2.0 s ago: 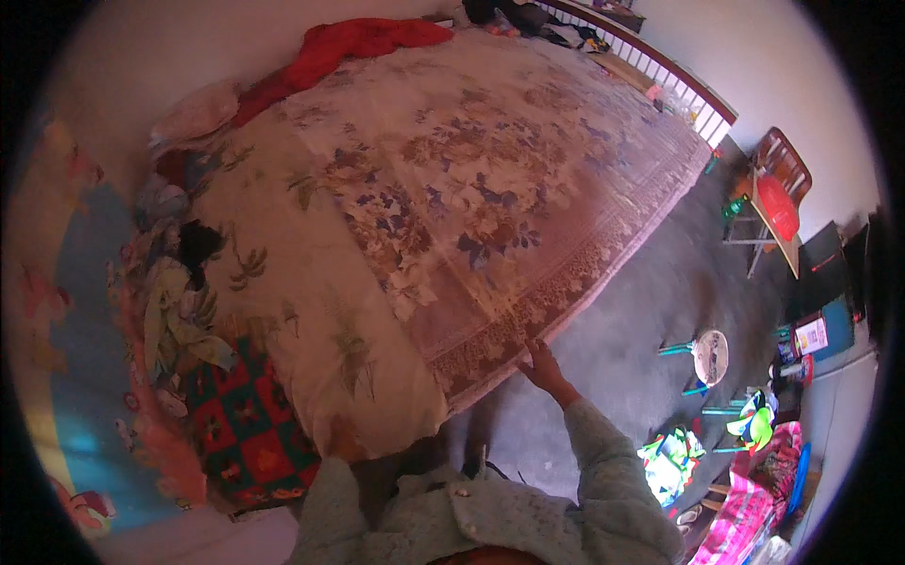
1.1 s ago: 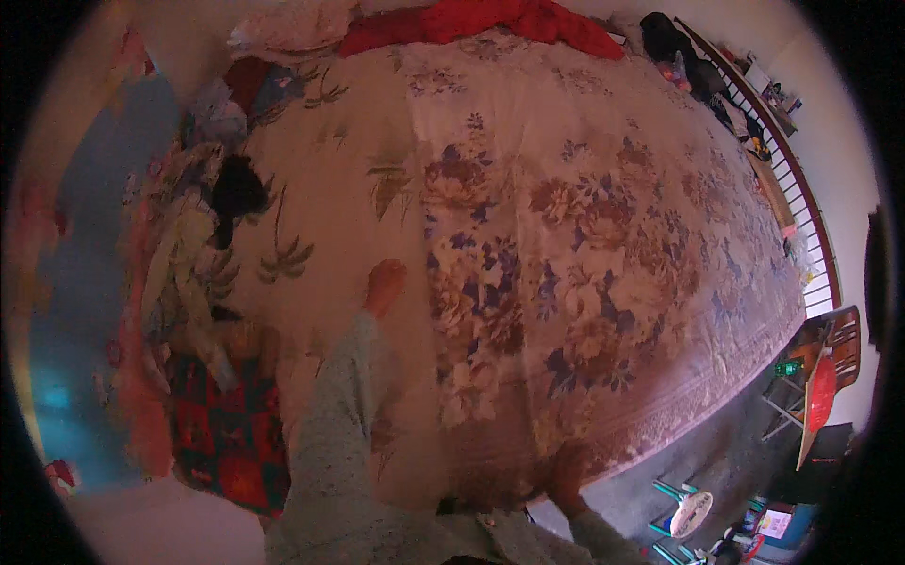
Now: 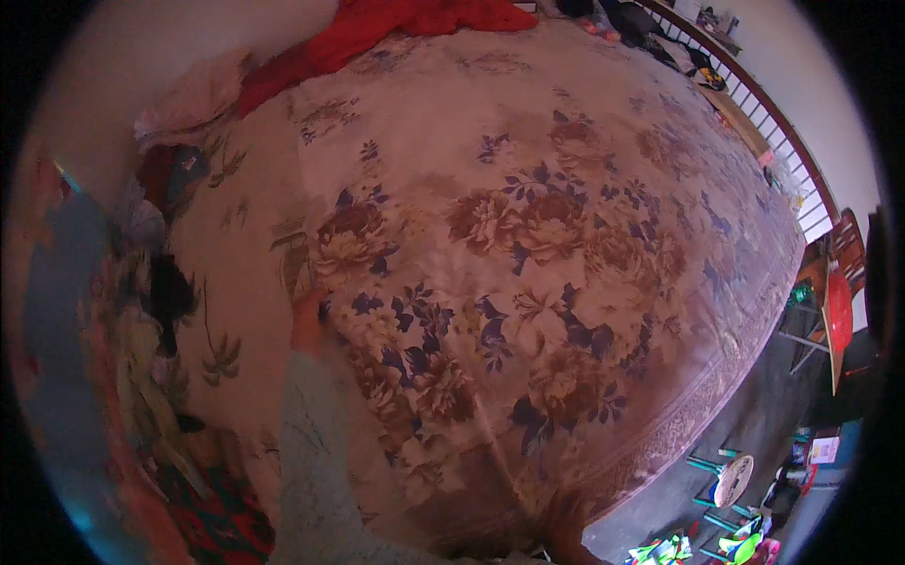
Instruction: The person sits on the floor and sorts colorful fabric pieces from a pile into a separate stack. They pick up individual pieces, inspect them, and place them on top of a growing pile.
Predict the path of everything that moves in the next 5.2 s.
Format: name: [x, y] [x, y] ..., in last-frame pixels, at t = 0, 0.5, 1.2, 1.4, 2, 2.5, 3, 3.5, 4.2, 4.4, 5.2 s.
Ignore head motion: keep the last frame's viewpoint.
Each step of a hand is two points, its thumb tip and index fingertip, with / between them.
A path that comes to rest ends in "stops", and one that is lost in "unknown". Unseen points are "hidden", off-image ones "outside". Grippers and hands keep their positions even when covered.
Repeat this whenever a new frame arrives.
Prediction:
left hand: [321, 290]/[331, 289] [352, 358]/[363, 355] [403, 440]/[407, 426] [424, 478]/[425, 463] [444, 526]/[446, 516] [427, 528]/[418, 509] [499, 529]/[518, 499] [479, 526]/[495, 503] [485, 518]/[494, 496] [495, 512]/[502, 489] [628, 474]/[623, 462]
right hand: [547, 517]/[562, 493] [536, 513]/[557, 488] [548, 494]/[566, 469] [549, 482]/[566, 463] [535, 487]/[550, 463] [527, 558]/[535, 537] outside/[577, 552] outside/[578, 553] outside outside outside

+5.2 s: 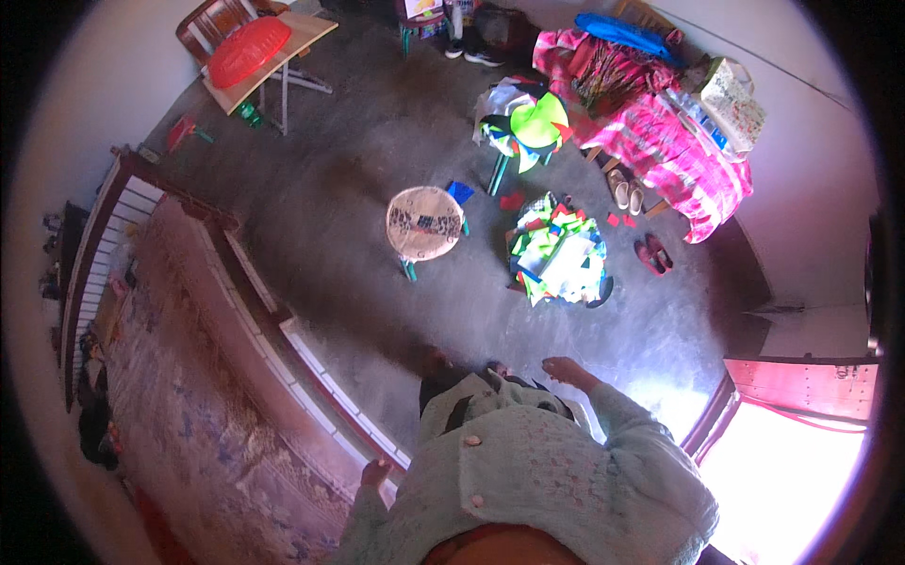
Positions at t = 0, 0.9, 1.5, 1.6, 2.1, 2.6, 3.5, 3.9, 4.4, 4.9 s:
round stool with green legs: [424, 223] [424, 223] [424, 223] [424, 223] [424, 223] [421, 229] [382, 200] stops
left hand: [394, 461]/[388, 459] [384, 376]/[375, 369] [398, 313]/[394, 309] [399, 307]/[395, 301] [440, 329]/[412, 318] [448, 341]/[405, 336] [440, 336]/[403, 329] [428, 298]/[421, 308] [410, 287]/[401, 285] [399, 224]/[388, 228]
right hand: [541, 368]/[540, 367] [548, 337]/[542, 346] [540, 280]/[536, 287] [531, 276]/[529, 282] [473, 242]/[477, 240] [446, 254]/[446, 254] [459, 277]/[461, 272] [504, 309]/[509, 314] [517, 286]/[526, 287] [514, 256]/[516, 261]

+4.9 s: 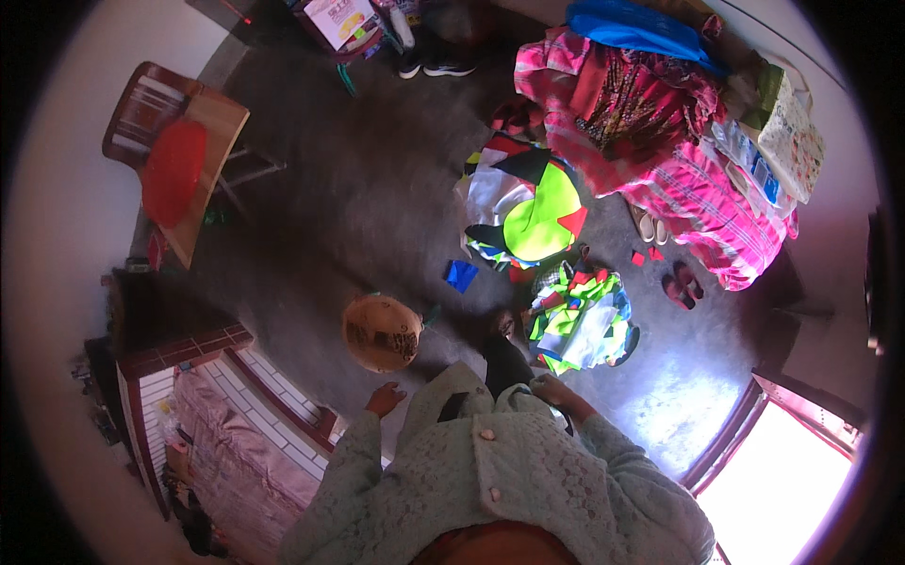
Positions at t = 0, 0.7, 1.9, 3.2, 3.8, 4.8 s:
round stool with green legs: [382, 333] hidden [398, 326] [417, 308] [437, 311] [428, 320]
left hand: [406, 394]/[396, 386] [402, 277]/[396, 265] [395, 277]/[393, 262] [400, 242]/[403, 232] [415, 220]/[418, 210] [408, 224]/[407, 210]
right hand: [527, 395]/[531, 384] [515, 349]/[519, 344] [400, 336]/[409, 321] [409, 320]/[415, 311] [411, 320]/[414, 311] [422, 309]/[426, 301]

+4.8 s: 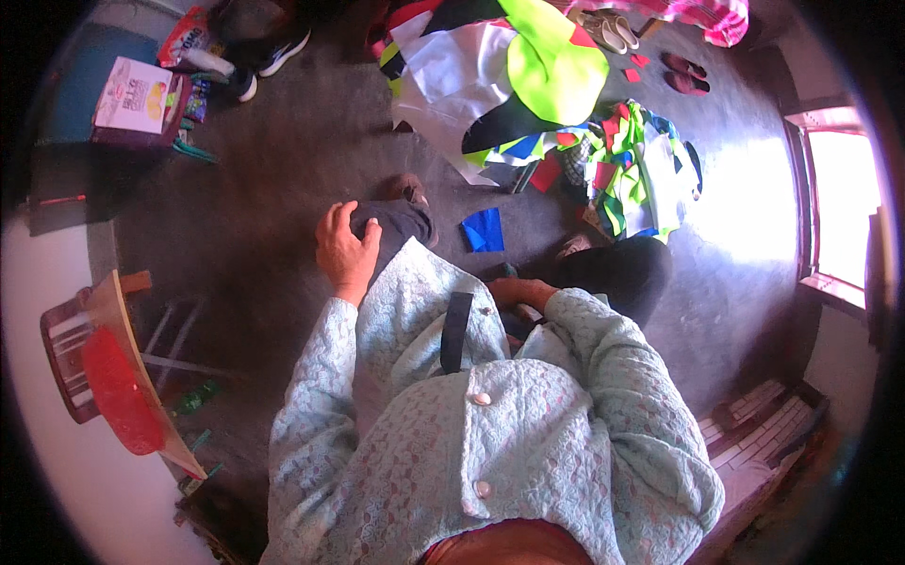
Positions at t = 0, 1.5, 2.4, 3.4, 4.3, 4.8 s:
round stool with green legs: [515, 325] [496, 271] hidden hidden hidden hidden
blue fabric piece: [482, 230] [470, 230] [438, 128] [451, 75] stops
left hand: [372, 222]/[355, 205] [386, 221]/[372, 200] [400, 202]/[385, 191] [403, 203]/[390, 190] [399, 196]/[388, 184] [391, 197]/[383, 183]
right hand: [479, 311]/[473, 297] [465, 270]/[472, 253] [460, 117]/[455, 105] [484, 85]/[484, 70] [627, 232]/[626, 229] [589, 252]/[585, 250]

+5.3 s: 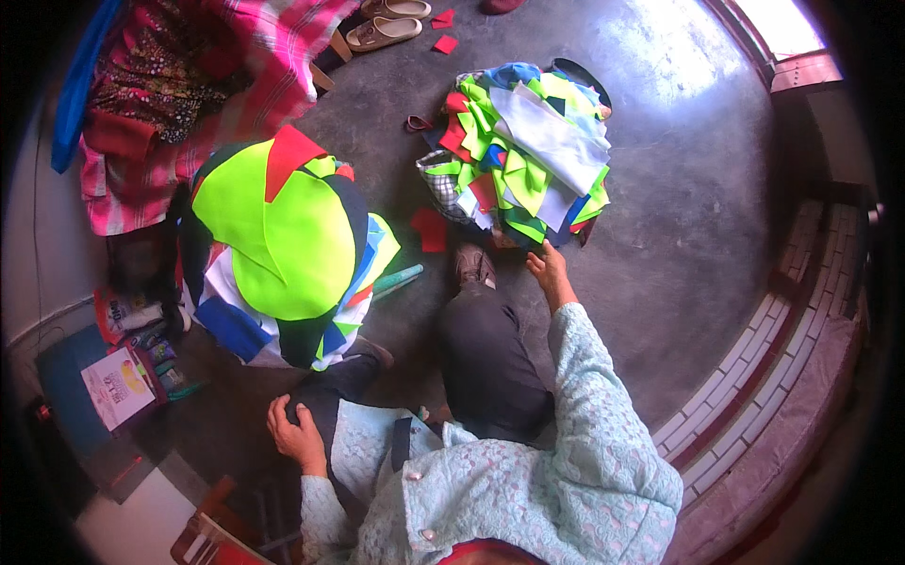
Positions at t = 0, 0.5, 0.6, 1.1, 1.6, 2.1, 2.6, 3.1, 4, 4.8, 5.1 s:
checkered bag of fabric scraps: [520, 155] [520, 155] [515, 148] [516, 152] [518, 163] [536, 193] [544, 223] [547, 232] stops
long white fabric piece: [552, 137] [552, 137] [552, 137] [552, 137] [552, 137] [552, 137] [552, 137] [552, 137] [563, 200] [573, 198] [573, 194]
right hand: [545, 239]/[545, 246] [488, 220]/[505, 194] [462, 220]/[468, 193] [463, 237]/[465, 226] [492, 240]/[504, 234] [538, 292]/[545, 285] [537, 343]/[538, 339] [527, 308]/[535, 294] [521, 259]/[520, 230] [559, 223]/[574, 212] [579, 224]/[586, 213]

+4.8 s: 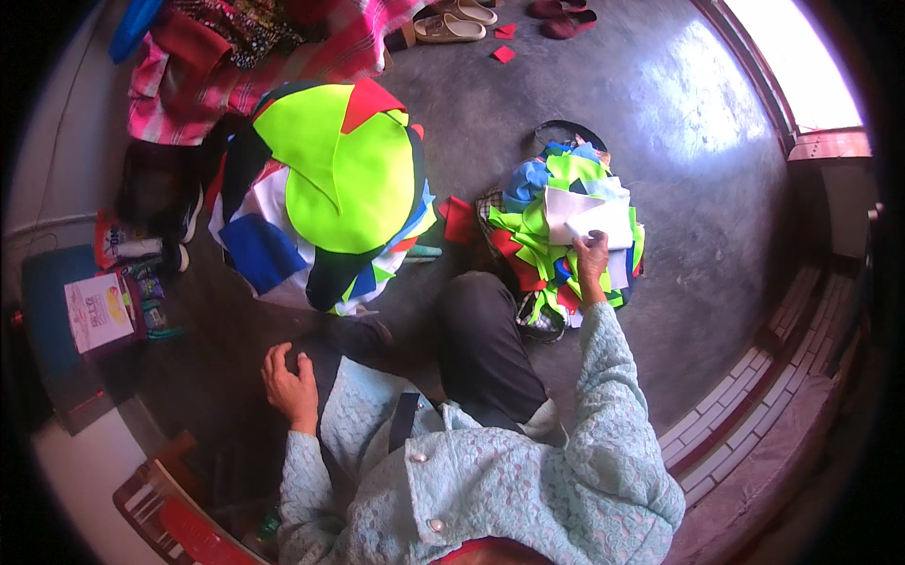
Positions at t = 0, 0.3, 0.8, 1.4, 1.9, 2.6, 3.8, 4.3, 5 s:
long white fabric piece: [591, 219] [592, 212] [630, 212] [639, 180] [569, 131] [518, 132] [337, 109] [325, 121] [312, 131]
left hand: [300, 355]/[289, 347] [301, 353]/[289, 345] [302, 349]/[290, 340] [306, 349]/[289, 340] [346, 347]/[301, 321] [358, 324]/[345, 312] [231, 229]/[233, 220] [289, 213]/[257, 188] [361, 186]/[323, 154]
right hand: [574, 239]/[589, 231] [593, 243]/[600, 235] [680, 242]/[684, 243] [711, 203]/[734, 183] [634, 201]/[709, 123] [605, 149]/[717, 47] [423, 125]/[439, 100] [528, 247]/[526, 237] [553, 272]/[560, 253]

